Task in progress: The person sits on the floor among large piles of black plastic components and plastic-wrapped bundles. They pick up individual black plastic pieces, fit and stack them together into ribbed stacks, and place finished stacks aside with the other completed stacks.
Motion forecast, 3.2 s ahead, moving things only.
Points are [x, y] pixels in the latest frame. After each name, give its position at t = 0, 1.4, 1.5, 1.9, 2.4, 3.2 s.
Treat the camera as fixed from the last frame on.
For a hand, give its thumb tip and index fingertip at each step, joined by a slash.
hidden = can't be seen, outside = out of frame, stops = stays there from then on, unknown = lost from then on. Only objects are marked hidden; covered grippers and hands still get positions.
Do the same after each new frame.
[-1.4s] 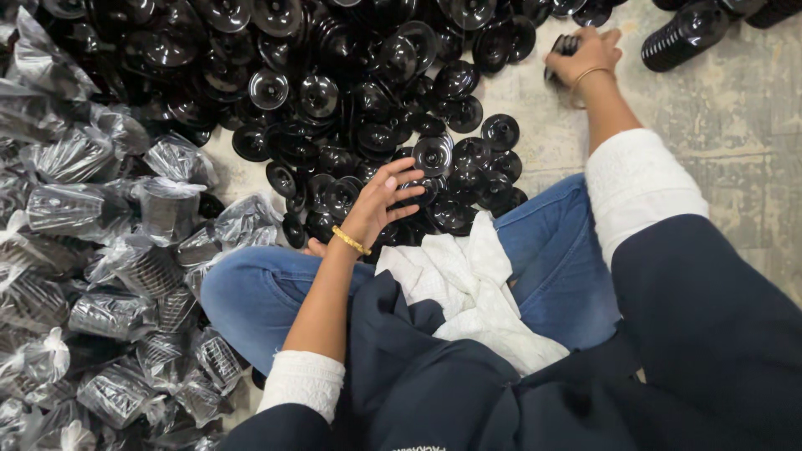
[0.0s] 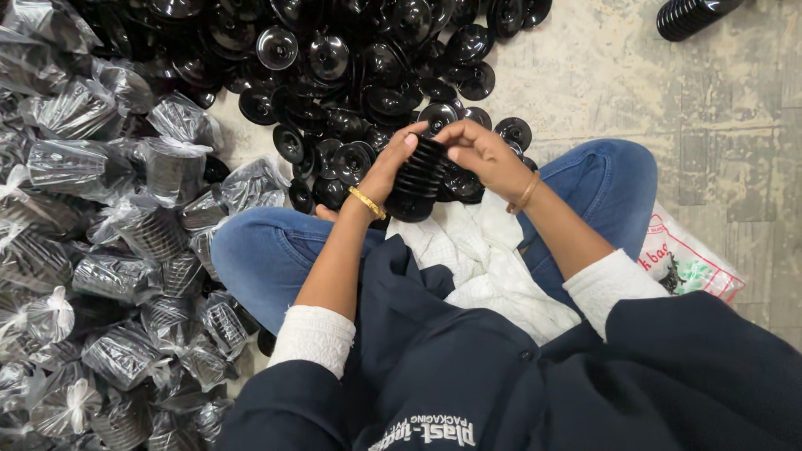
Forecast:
ribbed stack of black plastic discs: [417, 178] [645, 58] [647, 63] [675, 34] [675, 34] hidden
plastic-wrapped bundle of black discs: [115, 276] [115, 276] [115, 276] [115, 276] [115, 276] outside
left hand: [410, 139]/[426, 126] [380, 143]/[399, 137] [380, 146]/[396, 141] [372, 149]/[377, 136] [294, 311]/[284, 287] [119, 240]/[32, 232]
right hand: [449, 154]/[438, 138] [662, 44]/[674, 50] [659, 60]/[690, 71] [653, 46]/[658, 43] [625, 120]/[631, 105] [645, 137]/[649, 131]

